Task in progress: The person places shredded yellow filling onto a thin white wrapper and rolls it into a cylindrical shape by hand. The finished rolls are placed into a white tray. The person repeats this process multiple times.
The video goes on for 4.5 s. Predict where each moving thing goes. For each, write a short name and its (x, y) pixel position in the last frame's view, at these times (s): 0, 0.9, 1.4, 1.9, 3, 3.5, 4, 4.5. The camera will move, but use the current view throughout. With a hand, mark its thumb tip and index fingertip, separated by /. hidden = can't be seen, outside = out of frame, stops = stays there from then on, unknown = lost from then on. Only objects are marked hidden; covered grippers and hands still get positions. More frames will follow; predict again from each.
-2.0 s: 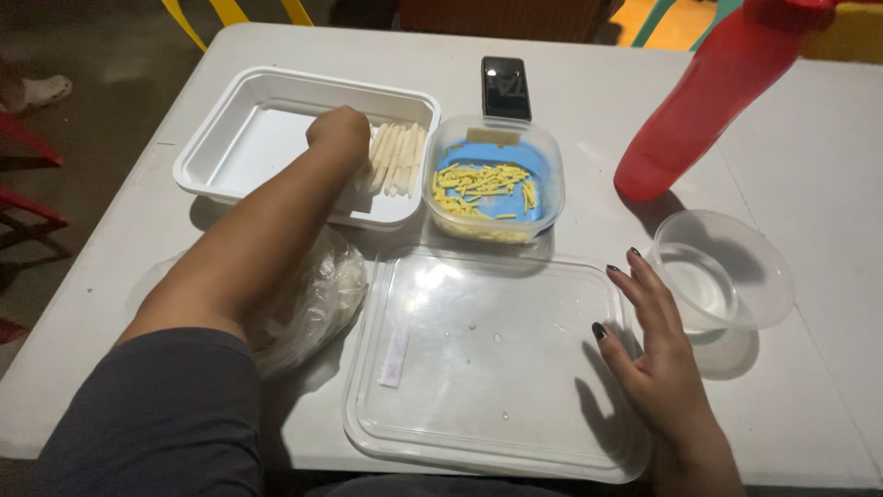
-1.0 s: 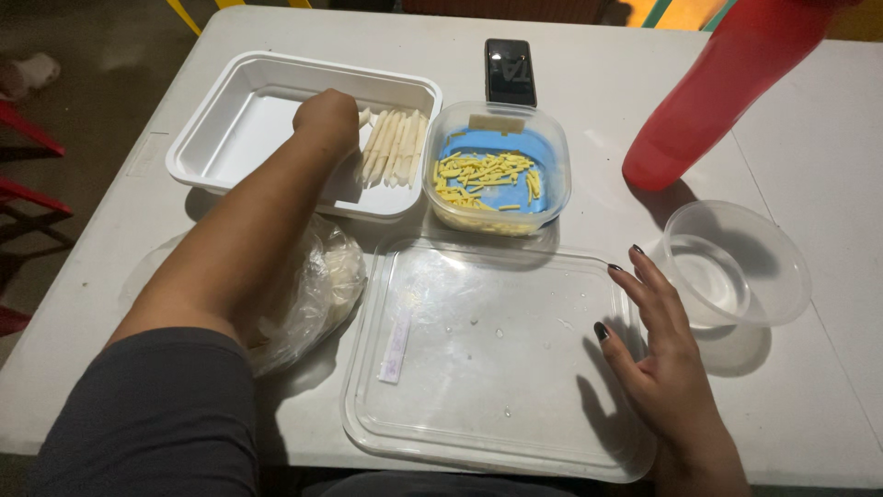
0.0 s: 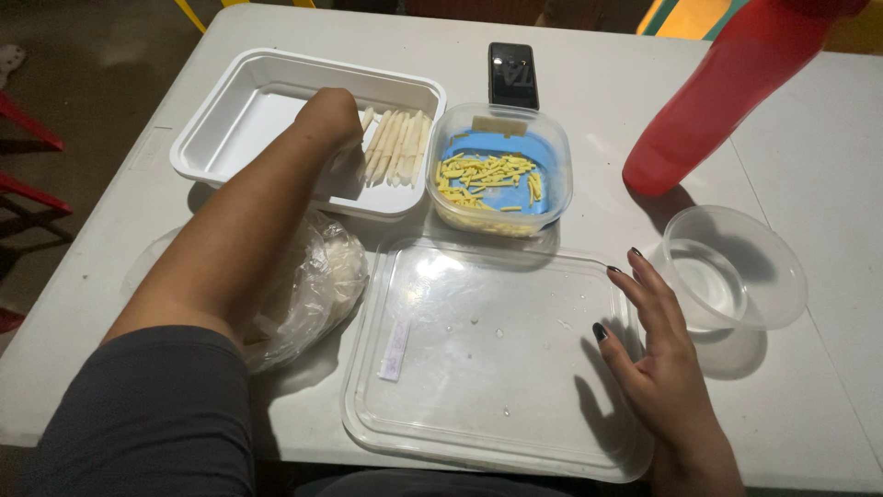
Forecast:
thin finished white roll: (366, 124) (372, 144) (373, 143) (366, 156) stops
thin white wrapper: hidden hidden hidden hidden (243, 316) (144, 269) (509, 271) (530, 283)
left hand: (341, 140)/(342, 134) (363, 137)/(365, 135) (365, 137)/(371, 131) (356, 131)/(360, 119) (220, 317)/(228, 300) (108, 257)/(115, 242) (509, 252)/(503, 251) (522, 263)/(529, 265)
right hand: (599, 331)/(611, 272) (602, 333)/(615, 273) (603, 335)/(614, 274) (601, 336)/(615, 275) (603, 330)/(612, 274) (573, 351)/(570, 287) (537, 286)/(531, 267) (534, 290)/(538, 256)

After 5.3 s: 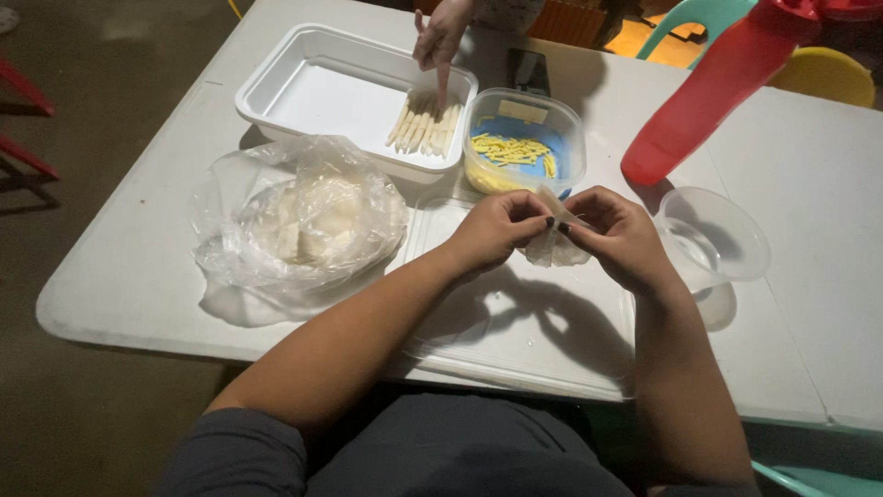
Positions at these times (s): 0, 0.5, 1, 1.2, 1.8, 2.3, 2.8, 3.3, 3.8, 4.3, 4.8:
thin white wrapper: (549, 232) (534, 198) (523, 162) (509, 155) (559, 215) (563, 209) (535, 255) (526, 288) (550, 292) (538, 288) (526, 295)
thin white wrapper: hidden (593, 205) (597, 230) (585, 255) (606, 256) (606, 256) (606, 256) (564, 248) (529, 164) (298, 232) (298, 232)
left hand: (547, 221)/(547, 222) (518, 184)/(517, 181) (493, 156)/(490, 116) (482, 158)/(470, 122) (534, 206)/(537, 170) (529, 194)/(540, 166) (503, 252)/(522, 202) (509, 281)/(517, 239) (525, 284)/(539, 266) (516, 260)/(536, 248) (509, 237)/(527, 212)
right hand: (567, 228)/(566, 213) (621, 205)/(625, 185) (611, 228)/(599, 206) (593, 229)/(586, 211) (603, 210)/(599, 179) (607, 206)/(624, 186) (582, 241)/(574, 197) (579, 262)/(578, 222) (549, 175)/(542, 123) (458, 132)/(448, 99) (549, 132)/(538, 119)

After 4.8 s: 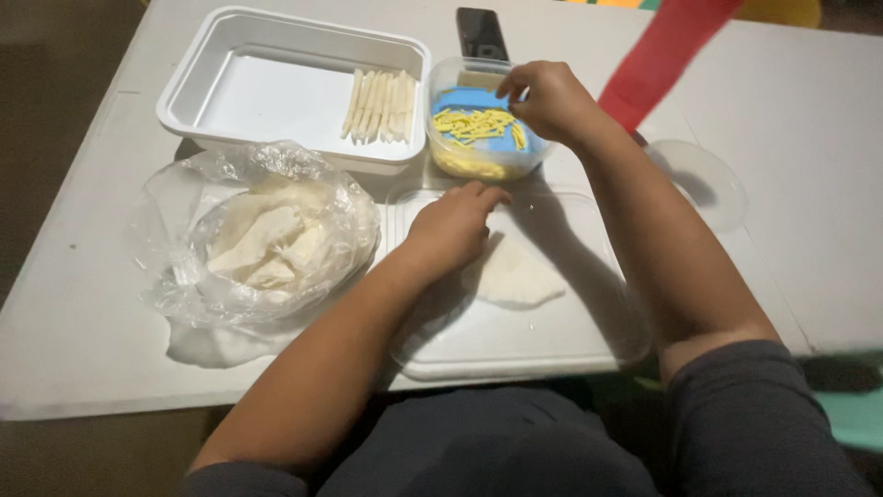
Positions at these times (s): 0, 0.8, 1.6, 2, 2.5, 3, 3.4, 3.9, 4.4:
pinch of yellow filling strips: hidden hidden hidden hidden (512, 114) (518, 225) (512, 307) stops
left hand: (491, 234)/(508, 204) (490, 241)/(505, 223) (497, 244)/(505, 227) (500, 241)/(505, 227) (492, 228)/(501, 206) (511, 237)/(511, 231) (509, 301)/(510, 282) (496, 301)/(499, 298) (499, 310)/(498, 303)
right hand: (520, 106)/(506, 92) (469, 123)/(452, 118) (502, 126)/(494, 120) (506, 128)/(500, 118) (520, 117)/(509, 105) (544, 225)/(534, 206) (545, 278)/(543, 268) (537, 307)/(532, 298) (542, 297)/(529, 288)

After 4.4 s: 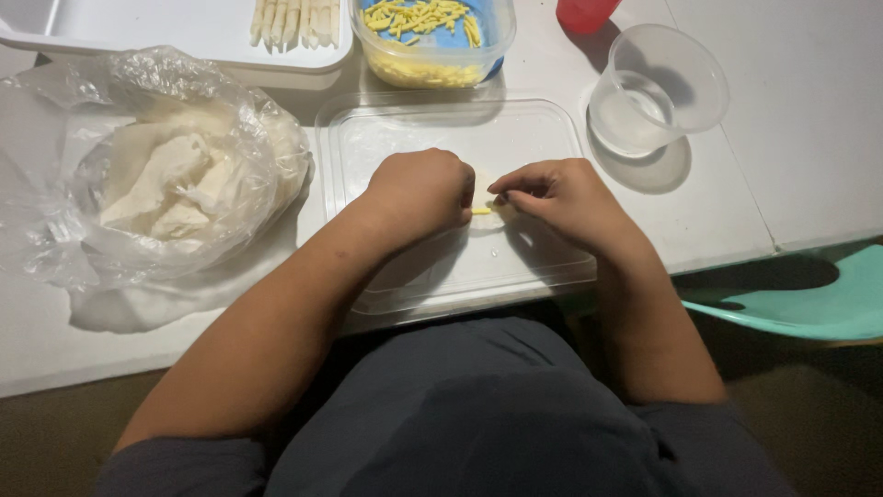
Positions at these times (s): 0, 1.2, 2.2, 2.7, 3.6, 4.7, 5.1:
left hand: (461, 217)/(459, 209) (457, 211)/(454, 205) (463, 214)/(468, 203) (459, 220)/(465, 204) (456, 204)/(460, 203) (452, 199)/(458, 200) (455, 213)/(454, 208)
right hand: (509, 200)/(495, 190) (504, 214)/(497, 206) (508, 212)/(500, 200) (505, 232)/(496, 214) (507, 208)/(496, 199) (507, 208)/(491, 202) (490, 220)/(491, 211)

